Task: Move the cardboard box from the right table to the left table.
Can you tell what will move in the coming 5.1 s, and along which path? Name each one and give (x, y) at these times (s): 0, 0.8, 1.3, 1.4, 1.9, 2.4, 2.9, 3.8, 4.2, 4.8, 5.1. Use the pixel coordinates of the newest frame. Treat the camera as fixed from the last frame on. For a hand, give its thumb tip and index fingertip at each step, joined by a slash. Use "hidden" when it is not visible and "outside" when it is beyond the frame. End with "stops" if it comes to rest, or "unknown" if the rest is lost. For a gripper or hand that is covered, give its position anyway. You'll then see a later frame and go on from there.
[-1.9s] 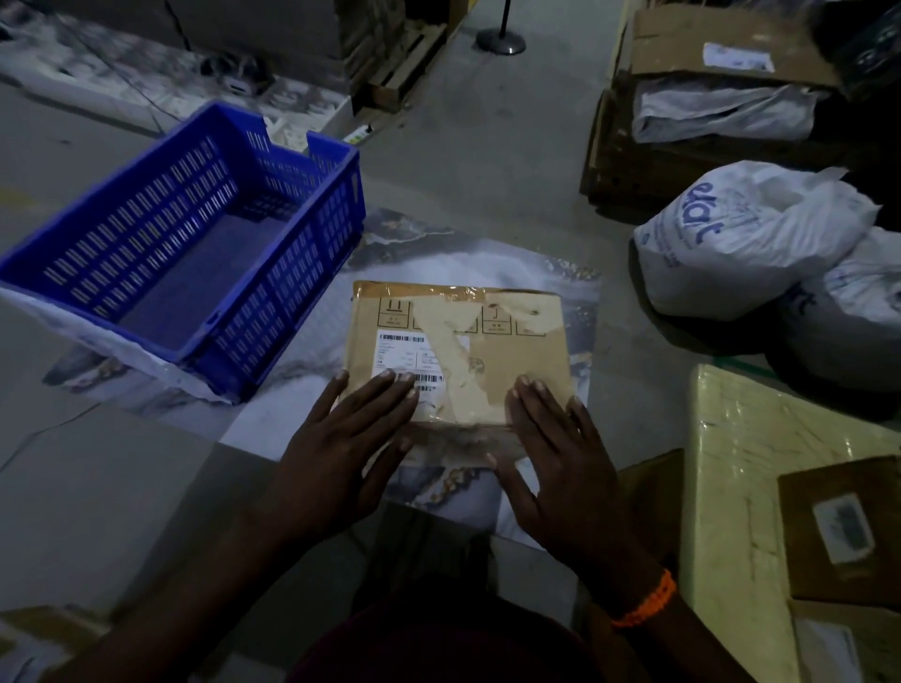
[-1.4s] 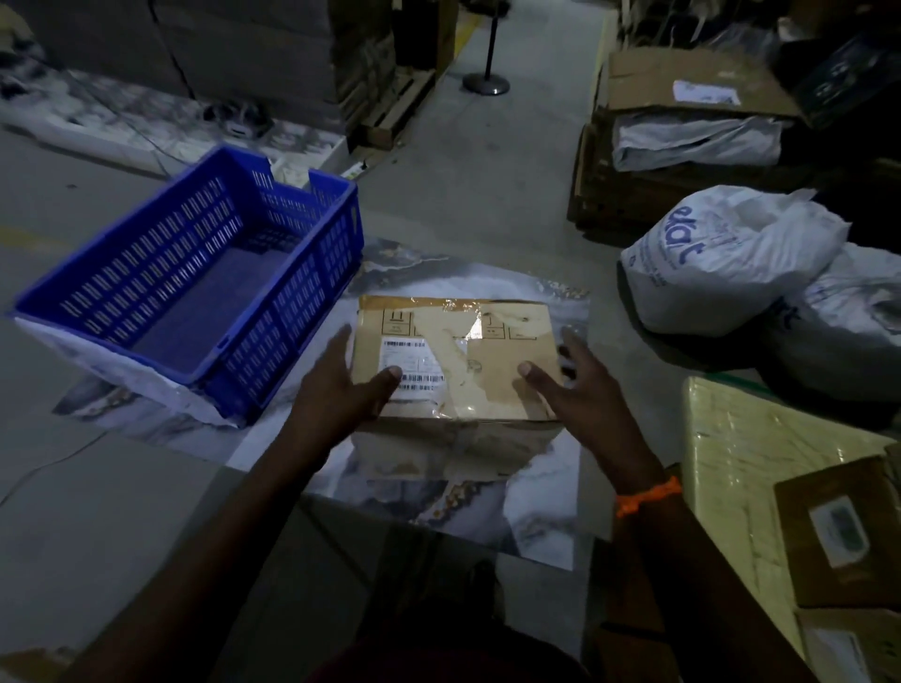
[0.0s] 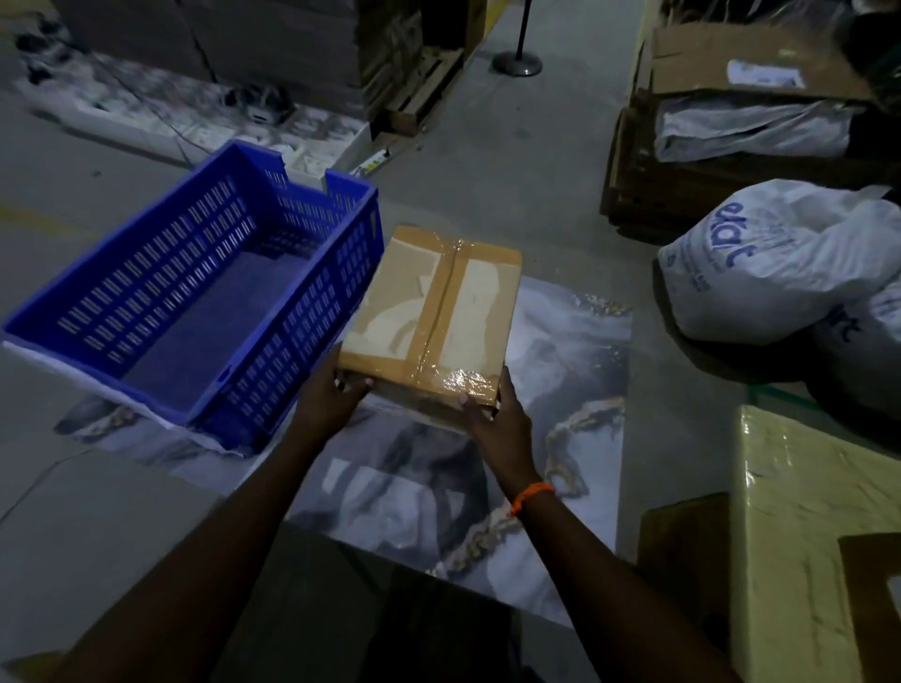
cardboard box with brown tape: (431, 321) (417, 275) (417, 259) stops
PICO cardboard box with clear tape: hidden hidden outside outside outside outside outside outside (549, 507) (495, 463) (468, 464)
left hand: (376, 377)/(351, 343) (381, 344)/(359, 310) (494, 572)/(490, 533) (534, 613)/(530, 570) outside outside outside outside (450, 520)/(455, 498) (431, 519)/(427, 469) (474, 498)/(456, 451)
right hand: (464, 394)/(498, 358) (441, 337)/(468, 312) (535, 545)/(573, 506) (581, 595)/(624, 562) outside outside outside outside outside (469, 564)/(471, 532) (490, 482)/(511, 429)

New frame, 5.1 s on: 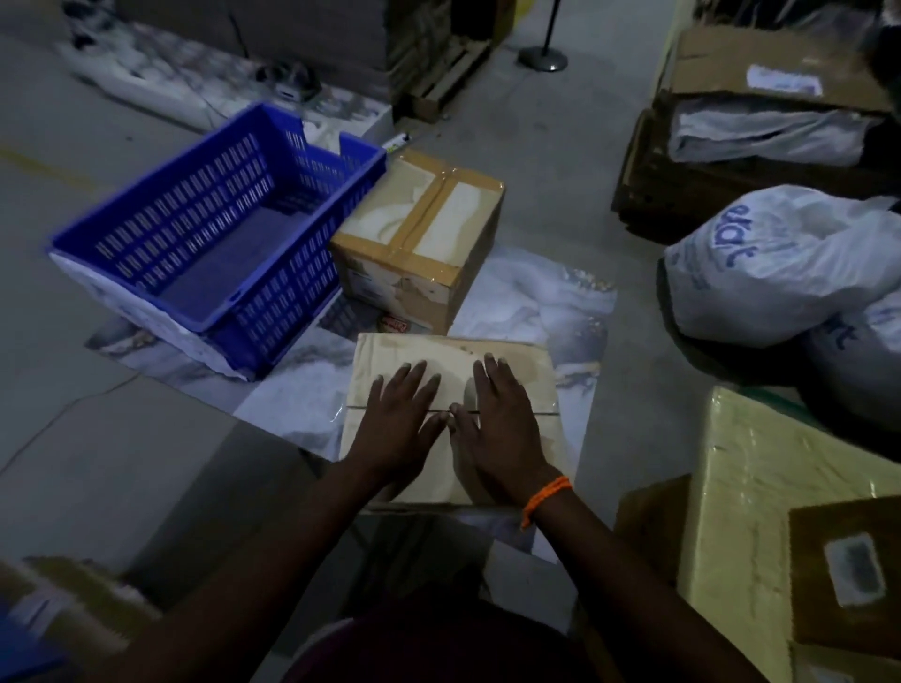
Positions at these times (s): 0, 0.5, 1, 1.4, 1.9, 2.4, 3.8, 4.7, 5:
PICO cardboard box with clear tape: (453, 420) (443, 422) (460, 388) (480, 379) (481, 395) (476, 370) (462, 426) (476, 393) (471, 396)
left hand: (442, 414)/(433, 380) (412, 399)/(375, 362) (380, 379)/(357, 347) (349, 383)/(363, 382) (390, 386)/(391, 371) (395, 402)/(369, 334) (387, 401)/(387, 390) (360, 409)/(356, 407) (360, 415)/(353, 409)
right hand: (457, 402)/(481, 363) (497, 403)/(515, 370) (557, 372)/(565, 365) (614, 415)/(590, 429) (579, 406)/(571, 399) (573, 412)/(588, 370) (549, 412)/(549, 409) (616, 447)/(598, 449) (601, 452)/(590, 450)

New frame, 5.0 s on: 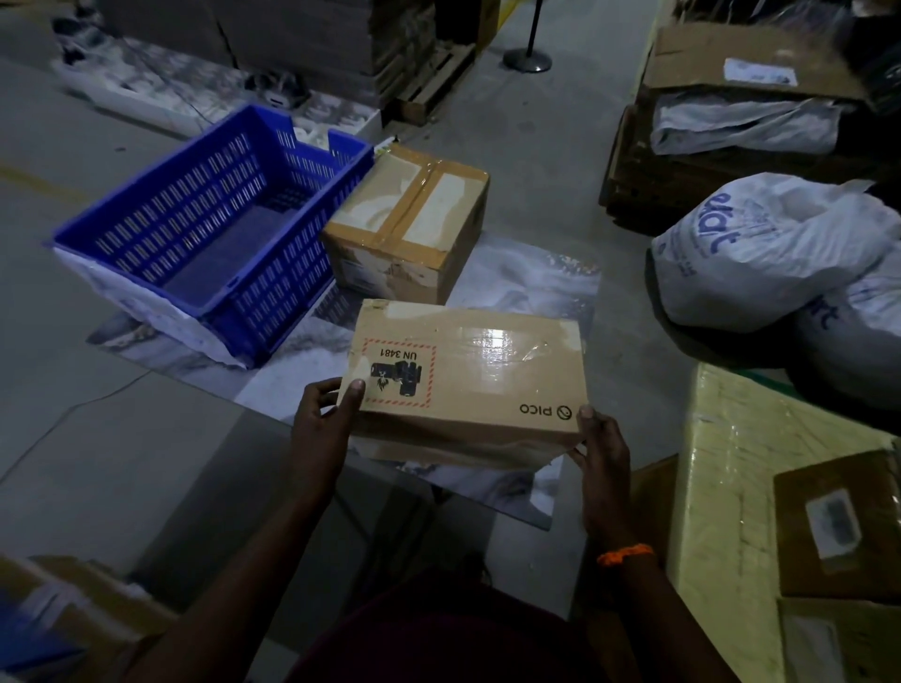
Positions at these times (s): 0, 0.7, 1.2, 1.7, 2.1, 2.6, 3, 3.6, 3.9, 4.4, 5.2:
PICO cardboard box with clear tape: (465, 380) (449, 357) (415, 344) (462, 366) (480, 356) (501, 408) (490, 413) (502, 402) (508, 337) (496, 361) (495, 362)
left hand: (356, 382)/(348, 381) (324, 376)/(331, 353) (326, 301)/(357, 313) (383, 357)/(367, 321) (393, 360)/(395, 293) (393, 387)/(409, 384) (419, 406)/(412, 391) (432, 325)/(433, 320) (415, 312)/(413, 323) (408, 364)/(396, 361) (473, 344)/(466, 311)
right hand: (583, 410)/(573, 410) (556, 370)/(574, 380) (509, 383)/(513, 362) (549, 376)/(560, 347) (543, 347)/(557, 310) (619, 431)/(600, 425) (554, 424)/(565, 415) (585, 350)/(587, 335) (611, 342)/(606, 332) (574, 372)/(592, 355) (529, 330)/(525, 302)

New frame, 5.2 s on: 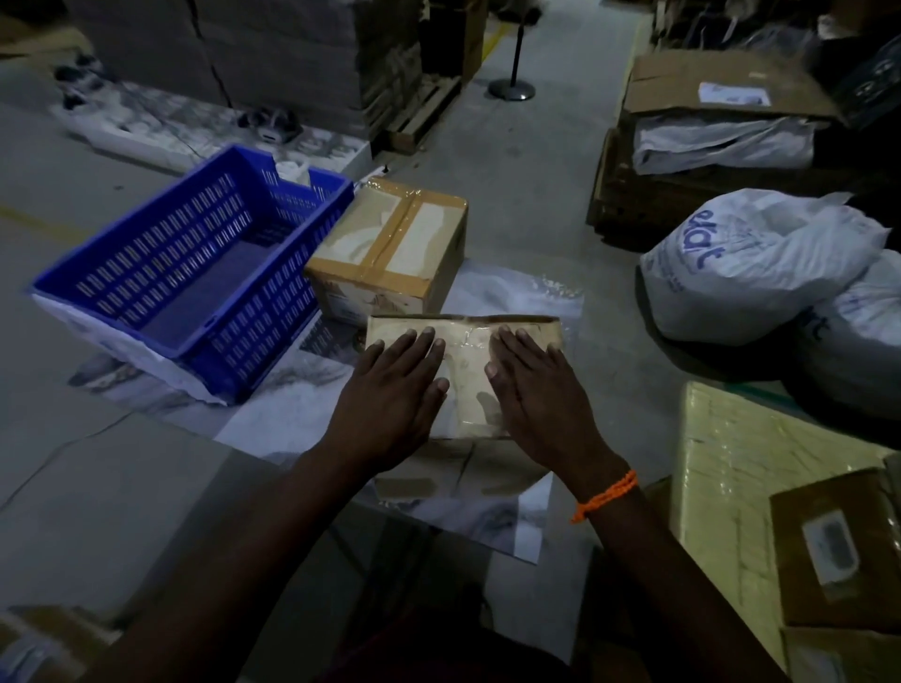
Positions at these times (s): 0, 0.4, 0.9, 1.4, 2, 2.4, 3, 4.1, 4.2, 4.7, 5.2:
PICO cardboard box with clear tape: (465, 397) (465, 394) (467, 398) (474, 402) (453, 441) (460, 456) (461, 454) (461, 453) (460, 452) (460, 454) (477, 416)
left hand: (440, 380)/(436, 346) (437, 413)/(433, 371) (430, 453)/(427, 398) (400, 360)/(400, 335) (371, 462)/(365, 451) (384, 489)/(381, 476) (451, 415)/(438, 373) (439, 512)/(430, 463) (439, 513)/(430, 463) (426, 438)/(391, 397) (399, 375)/(390, 362)
right hand: (495, 365)/(496, 334) (497, 389)/(495, 364) (501, 428)/(500, 392) (543, 351)/(538, 343) (524, 471)/(540, 448) (531, 488)/(545, 463) (472, 399)/(491, 368) (476, 514)/(498, 464) (477, 514)/(498, 463) (506, 431)/(532, 410) (556, 369)/(563, 363)

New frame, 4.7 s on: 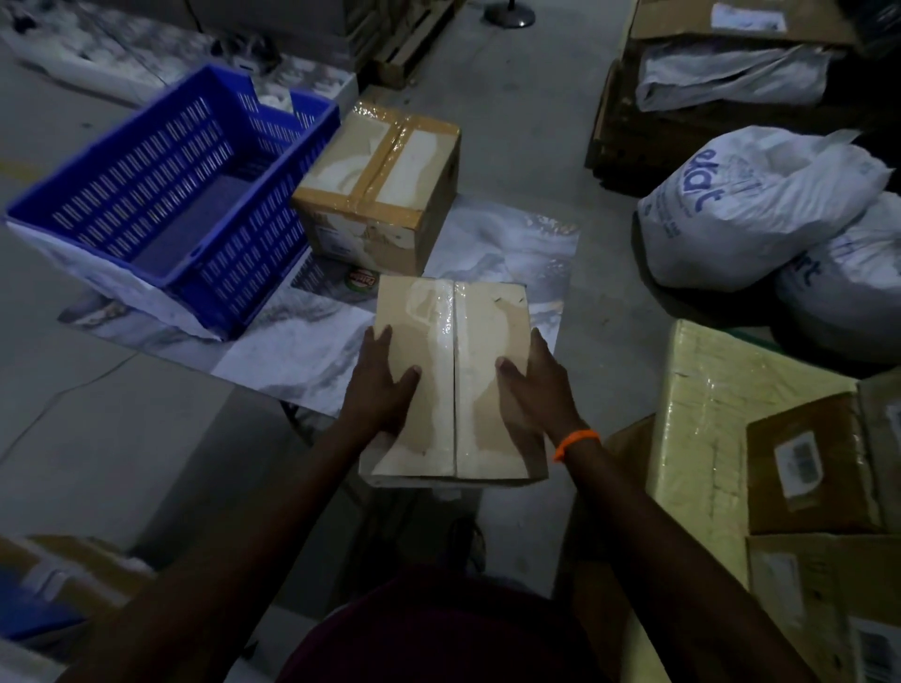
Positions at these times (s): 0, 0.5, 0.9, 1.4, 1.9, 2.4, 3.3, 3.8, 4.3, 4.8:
PICO cardboard box with clear tape: (453, 380) (469, 339) (456, 310) (457, 303) (456, 301) (455, 298) (468, 350) (464, 383) stops
left hand: (420, 363)/(385, 326) (392, 297)/(382, 288) (337, 312)/(363, 317) (446, 302)/(438, 265) (445, 311)/(429, 280) (419, 317)/(396, 272) (373, 305)/(385, 307) (396, 420)/(385, 399) (450, 351)/(442, 317) (447, 382)/(440, 341)
right hand: (498, 357)/(523, 340) (547, 292)/(554, 287) (572, 316)/(547, 313) (464, 299)/(475, 261) (468, 308)/(481, 271) (494, 313)/(513, 279) (569, 320)/(562, 321) (530, 414)/(552, 399) (477, 340)/(498, 314) (477, 373)/(494, 340)

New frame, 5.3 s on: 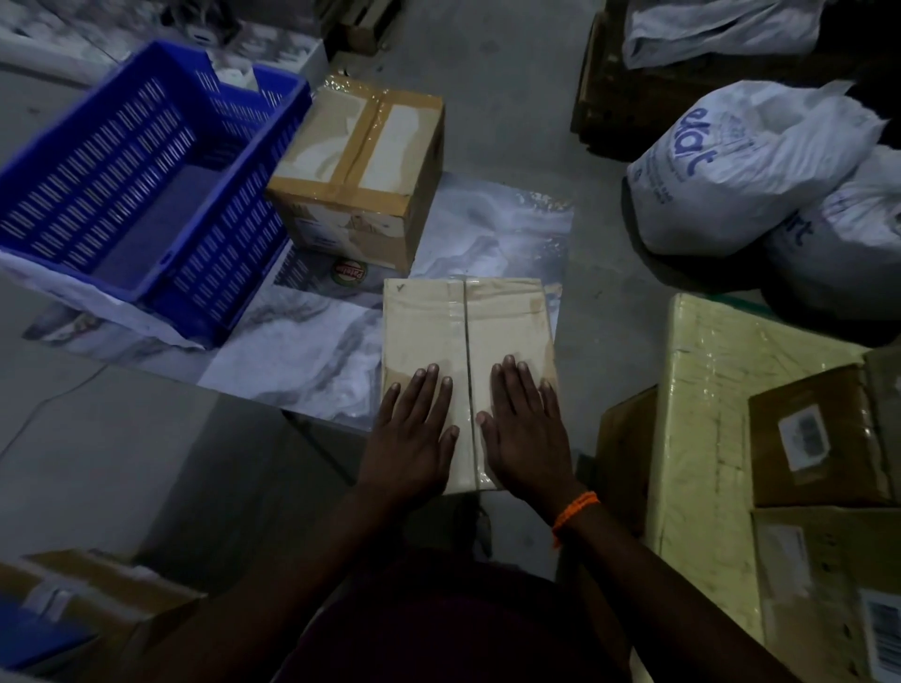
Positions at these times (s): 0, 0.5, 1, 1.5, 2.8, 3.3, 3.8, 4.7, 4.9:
PICO cardboard box with clear tape: (469, 384) (469, 386) (392, 371) (343, 371) (388, 367) (376, 371) (393, 368) (441, 383) (440, 384)
left hand: (451, 428)/(441, 384) (442, 417)/(421, 371) (329, 381)/(325, 351) (315, 389)/(296, 334) (365, 374)/(347, 328) (329, 382)/(298, 328) (299, 348)/(282, 349) (336, 390)/(325, 379) (358, 339)/(353, 330)
right hand: (488, 415)/(502, 368) (520, 414)/(556, 383) (413, 382)/(453, 336) (344, 287)/(385, 248) (381, 359)/(380, 309) (418, 339)/(425, 286) (465, 292)/(479, 294) (537, 383)/(547, 386) (511, 324)/(524, 330)

